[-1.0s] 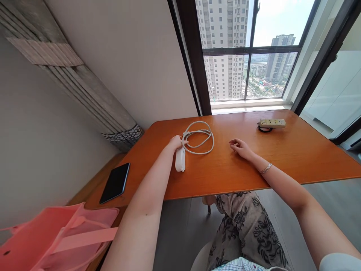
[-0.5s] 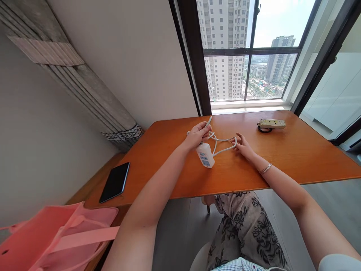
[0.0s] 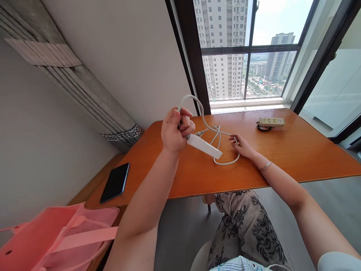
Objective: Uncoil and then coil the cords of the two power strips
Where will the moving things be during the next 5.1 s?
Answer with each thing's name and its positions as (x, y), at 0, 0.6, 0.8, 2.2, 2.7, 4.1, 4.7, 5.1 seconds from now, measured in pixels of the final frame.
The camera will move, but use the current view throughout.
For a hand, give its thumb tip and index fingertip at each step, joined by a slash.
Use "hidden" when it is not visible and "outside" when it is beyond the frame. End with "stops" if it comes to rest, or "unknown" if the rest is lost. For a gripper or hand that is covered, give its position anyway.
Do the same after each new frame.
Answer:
white power strip with grey cord: (204, 147) (201, 149) (200, 141) (181, 138) (172, 140) (208, 166) (217, 196) (208, 176)
left hand: (177, 101)/(185, 119) (162, 95)/(179, 109) (155, 96)/(172, 107) (147, 110)/(161, 119) (141, 112)/(153, 128) (199, 138)/(206, 142) (210, 163)/(220, 169) (166, 139)/(179, 135)
right hand: (231, 144)/(230, 137) (226, 159)/(226, 159) (225, 163)/(226, 162) (270, 121)/(264, 124) (296, 119)/(287, 121) (242, 142)/(237, 142) (211, 140)/(208, 133) (230, 151)/(227, 146)

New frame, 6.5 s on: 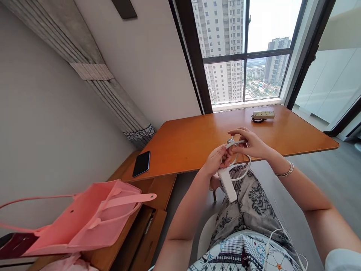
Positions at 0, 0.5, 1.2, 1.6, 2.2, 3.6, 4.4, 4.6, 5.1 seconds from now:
white power strip with grey cord: (227, 184) (234, 204) (234, 207) (226, 195) (228, 185) (216, 204) (195, 214) (209, 218) (217, 221)
left hand: (226, 144)/(228, 154) (223, 149)/(227, 162) (226, 153)/(223, 167) (194, 144)/(199, 158) (206, 148)/(210, 159) (232, 173)/(238, 168) (186, 145)/(190, 158) (205, 150)/(205, 160) (217, 161)/(218, 165)
right hand: (231, 150)/(227, 135) (240, 141)/(235, 141) (249, 145)/(242, 145) (245, 152)/(242, 147) (243, 167)/(235, 164) (253, 150)/(249, 142) (283, 166)/(282, 161) (270, 178)/(255, 164) (259, 141)/(253, 144)

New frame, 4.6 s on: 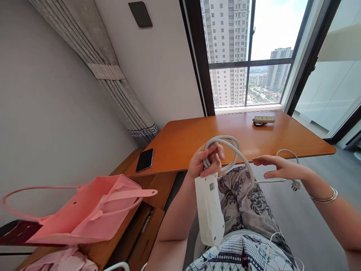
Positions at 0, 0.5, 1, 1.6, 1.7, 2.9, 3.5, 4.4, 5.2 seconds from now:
white power strip with grey cord: (209, 209) (218, 210) (228, 202) (232, 176) (232, 176) (220, 207) (230, 178) (226, 210) (233, 193)
left hand: (209, 145)/(208, 155) (220, 155)/(220, 160) (213, 140)/(217, 154) (226, 151)/(226, 147) (230, 153)/(231, 146) (220, 165)/(218, 157) (227, 155)/(219, 147) (247, 186)/(253, 175) (220, 158)/(220, 157)
right hand: (268, 176)/(254, 164) (258, 140)/(253, 143) (236, 158)/(230, 148) (247, 172)/(238, 168) (246, 173)/(239, 172) (242, 161)/(237, 163) (251, 179)/(243, 173) (244, 171)/(235, 152) (242, 177)/(240, 159)

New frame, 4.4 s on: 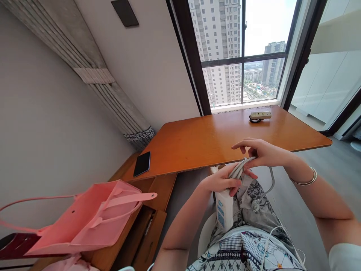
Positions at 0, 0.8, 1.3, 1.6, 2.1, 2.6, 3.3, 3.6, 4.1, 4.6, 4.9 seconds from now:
white power strip with grey cord: (224, 209) (232, 191) (229, 182) (232, 201) (232, 201) (240, 188) (246, 160) (250, 162) (253, 164) (251, 165) (253, 163)
left hand: (243, 183)/(250, 171) (215, 157)/(216, 156) (241, 166)/(238, 147) (241, 178)/(246, 167) (221, 158)/(220, 158) (225, 153)/(220, 155) (232, 165)/(227, 163) (222, 156)/(233, 158) (227, 155)/(232, 147) (231, 159)/(231, 153) (230, 165)/(234, 155)
right hand: (241, 169)/(231, 150) (240, 174)/(237, 156) (253, 175)/(244, 173) (239, 170)/(242, 174) (243, 164)/(246, 146) (236, 193)/(232, 175) (248, 155)/(244, 153) (252, 158)/(252, 153) (254, 160)/(251, 153) (251, 159)/(248, 155) (253, 157)/(251, 153)

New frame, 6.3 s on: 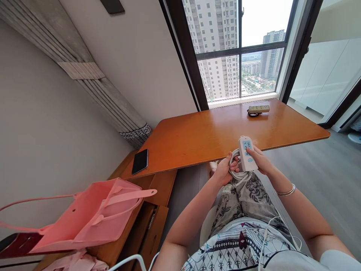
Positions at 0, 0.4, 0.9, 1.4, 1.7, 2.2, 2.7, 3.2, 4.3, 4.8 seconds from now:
white power strip with grey cord: (248, 154) (243, 155) (240, 147) (258, 128) (268, 119) stops
left hand: (232, 149)/(236, 160) (244, 159)/(240, 155) (245, 149)/(238, 149) (228, 145)/(226, 140) (218, 147)/(218, 144) (220, 149)/(221, 147) (220, 148)/(221, 147) (220, 148)/(221, 147) (222, 147)/(220, 143) (222, 148)/(220, 144)
right hand: (244, 148)/(243, 149) (238, 151)/(239, 149) (248, 152)/(246, 150) (264, 127)/(263, 133) (274, 118)/(273, 122) unknown

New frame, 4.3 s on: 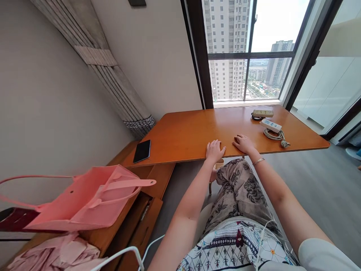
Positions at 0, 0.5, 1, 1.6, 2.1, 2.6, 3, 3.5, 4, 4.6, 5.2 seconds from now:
right hand: (233, 142)/(234, 138) (233, 142)/(234, 139) (233, 142)/(234, 139) (233, 142)/(234, 139) (233, 142)/(234, 139) (233, 142)/(234, 139) (233, 142)/(234, 139) (233, 142)/(234, 139) (233, 142)/(234, 139) (233, 142)/(234, 140) (253, 132)/(251, 127)

